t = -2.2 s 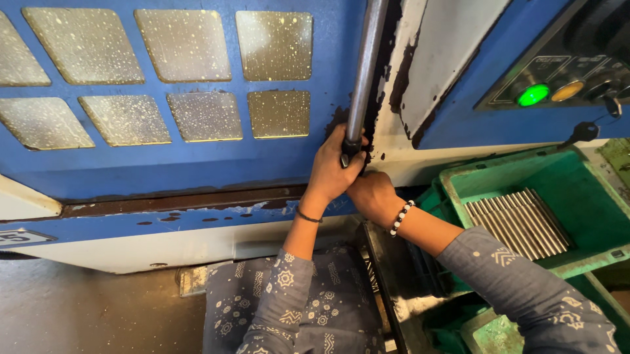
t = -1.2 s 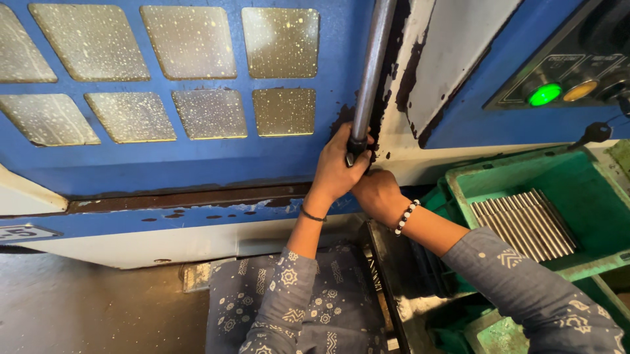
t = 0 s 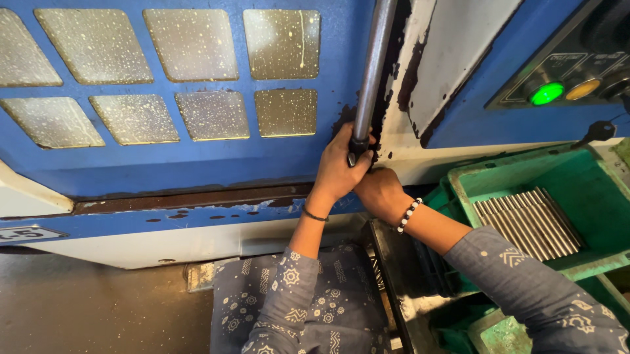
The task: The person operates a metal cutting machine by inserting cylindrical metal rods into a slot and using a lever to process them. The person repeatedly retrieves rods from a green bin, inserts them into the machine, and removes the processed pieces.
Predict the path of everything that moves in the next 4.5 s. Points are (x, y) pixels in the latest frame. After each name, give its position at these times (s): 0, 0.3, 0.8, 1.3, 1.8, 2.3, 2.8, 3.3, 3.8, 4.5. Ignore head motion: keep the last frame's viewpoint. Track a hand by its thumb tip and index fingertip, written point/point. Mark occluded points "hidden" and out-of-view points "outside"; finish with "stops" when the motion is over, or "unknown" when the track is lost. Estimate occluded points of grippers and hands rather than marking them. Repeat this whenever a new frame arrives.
blue sliding machine door with windows: (182, 89) (181, 89) (181, 87) (180, 87) (179, 88) (179, 89) (179, 89) (179, 88) (182, 83) (192, 74)

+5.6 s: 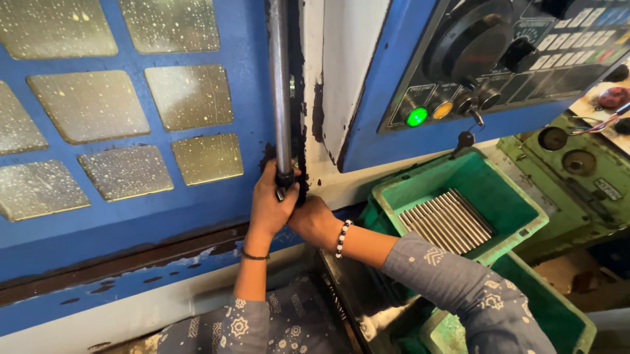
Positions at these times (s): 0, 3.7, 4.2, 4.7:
blue sliding machine door with windows: (87, 149) (129, 182) hidden hidden
left hand: (295, 185)/(290, 165) (295, 189)/(282, 191) unknown

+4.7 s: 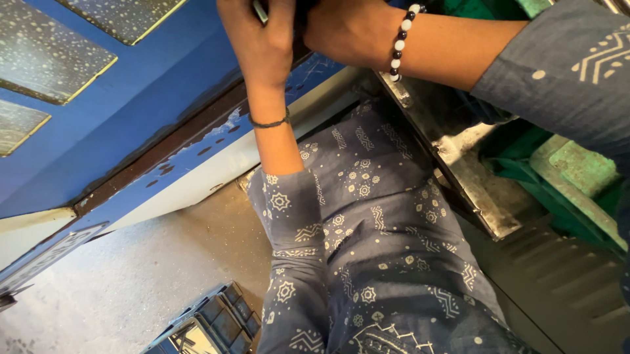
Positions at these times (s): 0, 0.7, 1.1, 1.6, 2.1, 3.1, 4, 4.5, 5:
blue sliding machine door with windows: hidden (47, 71) (48, 69) (49, 69) outside outside outside outside outside
dull unmachined metal rod: hidden hidden hidden hidden (313, 27) (369, 59) (291, 79) (143, 41) (107, 34)
shiny machined metal rod: hidden hidden hidden hidden hidden hidden hidden (26, 20) (55, 2)
small flat metal gauge plate: hidden (261, 13) (262, 15) (264, 12) (253, 10) outside (95, 103) (35, 166) (23, 178)
right hand: (323, 32)/(324, 28) (325, 37)/(325, 34) (323, 37)/(320, 35) (327, 41)/(326, 38) (342, 40)/(340, 33) (367, 25)/(368, 62) (250, 71)/(269, 77) outside/(90, 14) outside

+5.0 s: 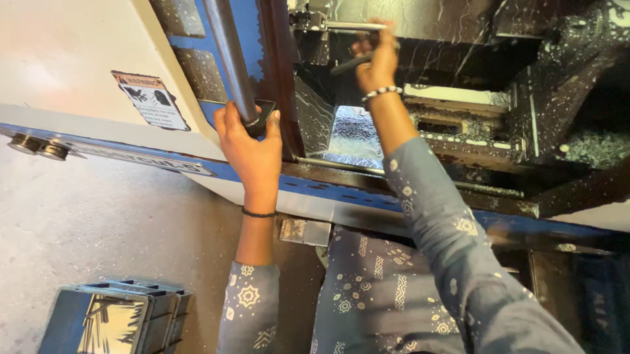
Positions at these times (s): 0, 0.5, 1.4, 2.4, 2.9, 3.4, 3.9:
blue sliding machine door with windows: (222, 54) (229, 50) (235, 31) (338, 94) (559, 87) (588, 132) (588, 132)
dull unmachined metal rod: (352, 64) (367, 33) hidden hidden hidden hidden hidden
shiny machined metal rod: (354, 27) (376, 44) (337, 50) outside outside outside outside
small flat metal gauge plate: (261, 118) (267, 117) (266, 120) (328, 122) (503, 156) (429, 246) (347, 255)
left hand: (277, 115)/(253, 112) (282, 114)/(258, 111) (282, 114)/(259, 113) (341, 129)/(320, 102) (510, 168)/(505, 122) (435, 222)/(441, 222) (353, 243)/(355, 237)
right hand: (393, 20)/(374, 23) (389, 16)/(374, 29) (327, 69)/(367, 22) outside outside outside outside

